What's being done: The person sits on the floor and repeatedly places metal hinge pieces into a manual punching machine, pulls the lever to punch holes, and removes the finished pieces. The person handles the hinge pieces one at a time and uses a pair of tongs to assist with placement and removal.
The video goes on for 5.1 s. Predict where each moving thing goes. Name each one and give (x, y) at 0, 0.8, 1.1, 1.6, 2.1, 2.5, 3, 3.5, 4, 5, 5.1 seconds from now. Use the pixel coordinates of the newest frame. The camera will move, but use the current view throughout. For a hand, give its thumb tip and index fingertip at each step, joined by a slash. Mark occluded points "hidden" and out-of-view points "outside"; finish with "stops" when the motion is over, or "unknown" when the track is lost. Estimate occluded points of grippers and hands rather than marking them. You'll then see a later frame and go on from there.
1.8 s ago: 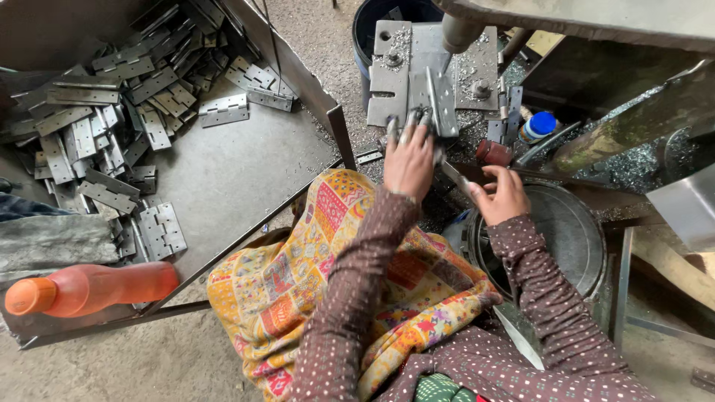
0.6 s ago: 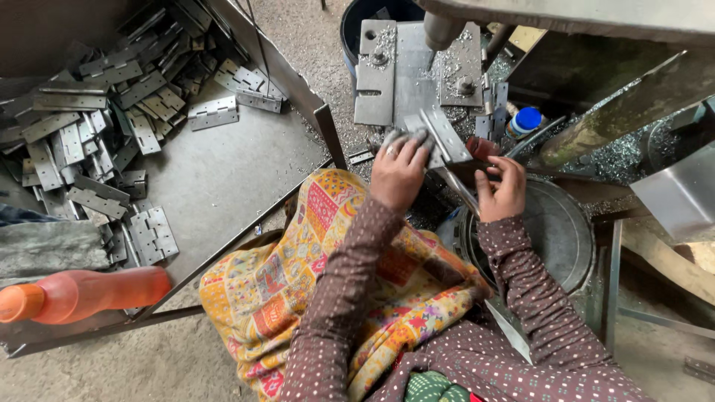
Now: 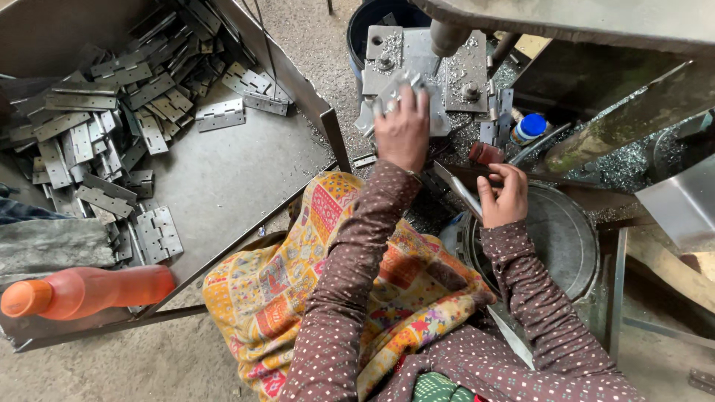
steel butt hinge: (409, 103) (424, 99) (425, 95) (424, 79) (430, 65) (429, 63) (431, 48) (423, 41) stops
steel butt hinge: (159, 234) (159, 234) (159, 234) (159, 234) (159, 234) (159, 234) (159, 234) (159, 234) (168, 220) (409, 108) (420, 108)
metal machine lever: (461, 191) (455, 188) (446, 200) (448, 199) (454, 188) (451, 193) (450, 200) (481, 172) (491, 171) (454, 182) (453, 182)
left hand: (416, 105)/(414, 88) (424, 134)/(416, 116) (418, 134)/(414, 123) (417, 114)/(414, 107) (422, 104)/(420, 104) (418, 111)/(417, 110) (419, 101)/(417, 102) (230, 182)/(203, 179) (170, 228)/(154, 223) (414, 132)/(410, 112) (421, 138)/(410, 122)
right hand: (481, 179)/(494, 168) (454, 202)/(474, 182) (439, 218)/(458, 200) (444, 214)/(463, 202) (448, 210)/(471, 195) (447, 216)/(468, 202) (443, 217)/(462, 203) (477, 197)/(497, 193) (486, 196)/(504, 191) (452, 207)/(475, 196) (450, 206)/(475, 196)

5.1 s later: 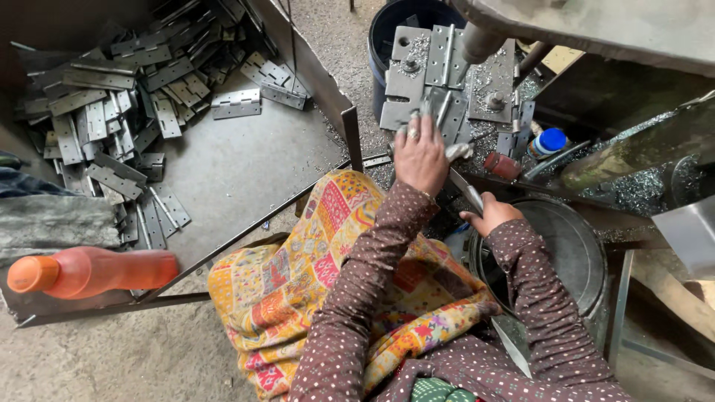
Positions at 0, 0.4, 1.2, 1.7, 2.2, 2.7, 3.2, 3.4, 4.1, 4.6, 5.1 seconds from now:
steel butt hinge: (442, 113) (444, 101) (445, 84) (448, 77) (451, 70) (452, 53) (452, 139) (460, 128) (447, 114) (447, 98) (445, 98)
metal machine lever: (467, 190) (469, 191) (463, 200) (471, 193) (469, 197) (462, 208) (469, 193) (465, 190) (467, 191) (464, 207) (460, 209)
left hand: (441, 143)/(431, 127) (441, 133)/(435, 121) (440, 119)/(434, 112) (440, 116)/(438, 111) (439, 112)/(438, 108) (438, 98)/(437, 97) (450, 165)/(448, 155) (462, 133)/(455, 128) (450, 145)/(437, 130) (441, 133)/(438, 119) (438, 130)/(433, 115)
right hand: (462, 214)/(487, 206) (465, 216)/(488, 206) (459, 220)/(480, 211) (463, 218)/(486, 209) (462, 222)/(485, 212) (453, 225)/(476, 211) (475, 200)/(493, 184) (476, 200)/(493, 186) (474, 205)/(487, 191) (457, 225)/(475, 210) (455, 222)/(473, 209)

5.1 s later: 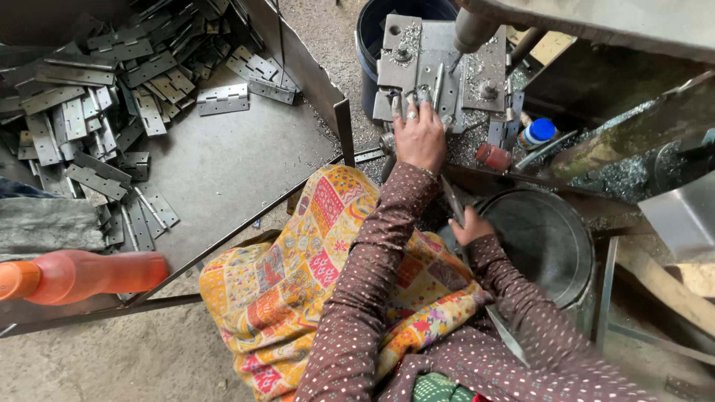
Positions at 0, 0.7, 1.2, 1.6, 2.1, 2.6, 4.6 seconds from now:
steel butt hinge: (438, 89) (437, 75) (442, 62) (442, 63) (442, 60) (435, 46) (435, 46)
metal machine lever: (452, 201) (453, 200) (457, 197) (461, 184) (457, 193) (454, 203) hidden
thin metal rod tongs: (280, 33) (280, 33) (280, 33) (280, 33) (280, 33) (280, 33) (294, 24)
left hand: (431, 122)/(425, 107) (431, 113)/(426, 104) (436, 104)/(431, 100) (434, 109)/(431, 108) (431, 110)/(430, 107) (426, 131)/(427, 121) (259, 180)/(257, 166)
right hand: (448, 214)/(465, 201) (446, 214)/(463, 204) (453, 215)/(473, 209) (454, 212)/(477, 200) (451, 216)/(467, 199) (447, 219)/(461, 210) (245, 44)/(221, 30)

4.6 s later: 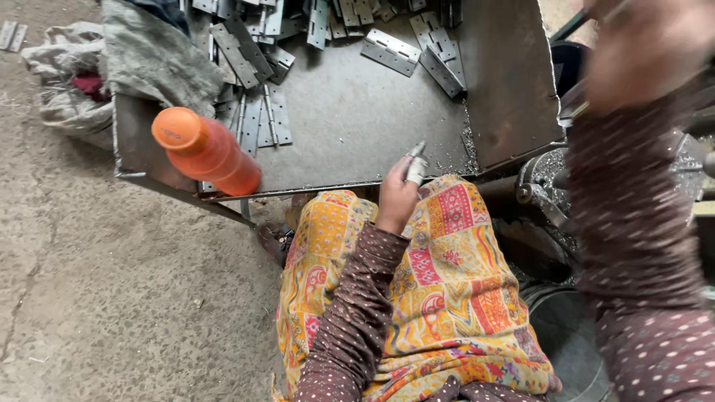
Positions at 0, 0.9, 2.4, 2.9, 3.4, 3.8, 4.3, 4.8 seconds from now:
thin metal rod tongs: (598, 50) (332, 84) outside outside (354, 94) outside (345, 71) (340, 18)
left hand: (420, 162)/(420, 146) (353, 145)/(336, 122) (345, 52)/(339, 24) (333, 1)/outside (346, 142)/(349, 113) (343, 3)/outside (339, 132)/(340, 106) (343, 63)/(338, 43)
right hand: (570, 47)/(569, 20) (518, 66)/(557, 37) (513, 71)/(539, 60) (514, 76)/(538, 65) (511, 68)/(535, 57) (512, 75)/(538, 58) (511, 70)/(532, 59) (512, 69)/(535, 55)

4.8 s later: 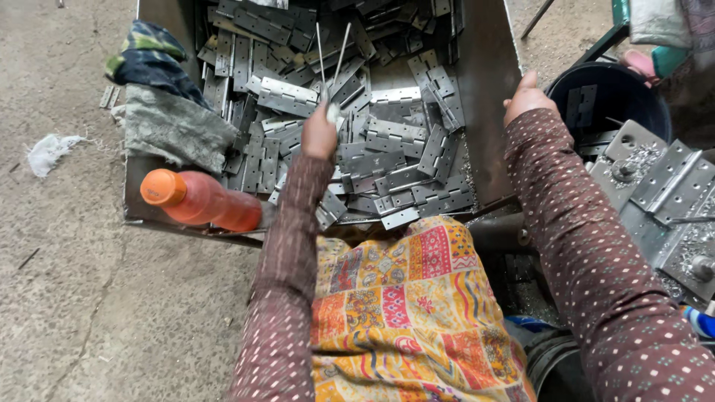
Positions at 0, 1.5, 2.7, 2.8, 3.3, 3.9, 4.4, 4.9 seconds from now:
steel butt hinge: hidden hidden (395, 190) (399, 196) (615, 275) (636, 233) (641, 231) (644, 213)
metal machine lever: hidden hidden hidden (654, 382) (616, 318) (612, 327) (559, 326) (558, 324)
thin metal rod tongs: (331, 71) (286, 224) stops
left hand: (330, 112)/(327, 94) (427, 128)/(414, 107) (382, 193)/(371, 179) (391, 195)/(384, 183) (610, 311)/(627, 299) (597, 262)/(600, 245) (592, 262)/(594, 250) (604, 241)/(601, 233)
right hand: (508, 103)/(532, 89) (504, 107)/(527, 93) (503, 121)/(530, 92) (506, 179)/(537, 148) (588, 328)/(618, 328) (584, 335)/(609, 344) (537, 335)/(557, 339) (536, 333)/(555, 336)

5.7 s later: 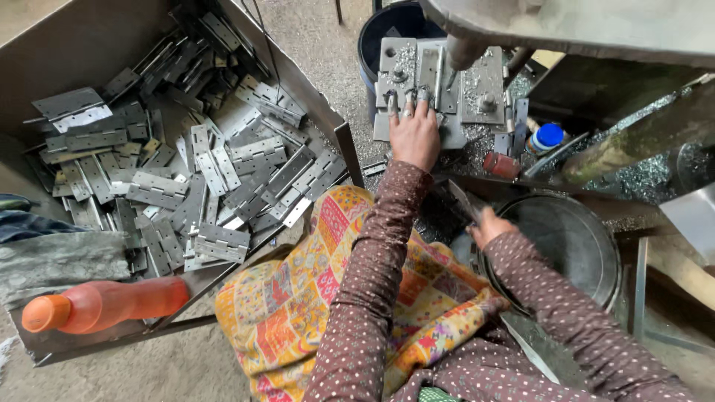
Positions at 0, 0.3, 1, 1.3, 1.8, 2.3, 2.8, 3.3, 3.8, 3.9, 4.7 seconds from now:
steel butt hinge: (438, 76) (437, 61) (443, 142) (439, 103) (432, 117) (437, 104) (435, 91) (439, 80) (439, 76) (439, 68) hidden
metal machine lever: (466, 202) (461, 211) (467, 196) (466, 193) (467, 194) (461, 211) (465, 206) (468, 196) (468, 199) (467, 196) (522, 190)
left hand: (428, 120)/(427, 117) (425, 102)/(426, 102) (440, 167)/(438, 156) (445, 131)/(447, 125) (438, 144)/(424, 123) (431, 135)/(429, 120) (430, 121)/(426, 109) (431, 124)/(430, 114) (430, 126)/(429, 120) (429, 113)/(429, 109) (295, 292)/(294, 273)
right hand: (467, 226)/(485, 216) (464, 230)/(482, 226) (476, 204)/(492, 184) (478, 203)/(494, 183) (476, 207)/(489, 187) (457, 229)/(473, 217) (464, 227)/(483, 211) (467, 225)/(490, 212) (466, 227)/(487, 210) (467, 225)/(490, 213) (482, 261)/(480, 255)

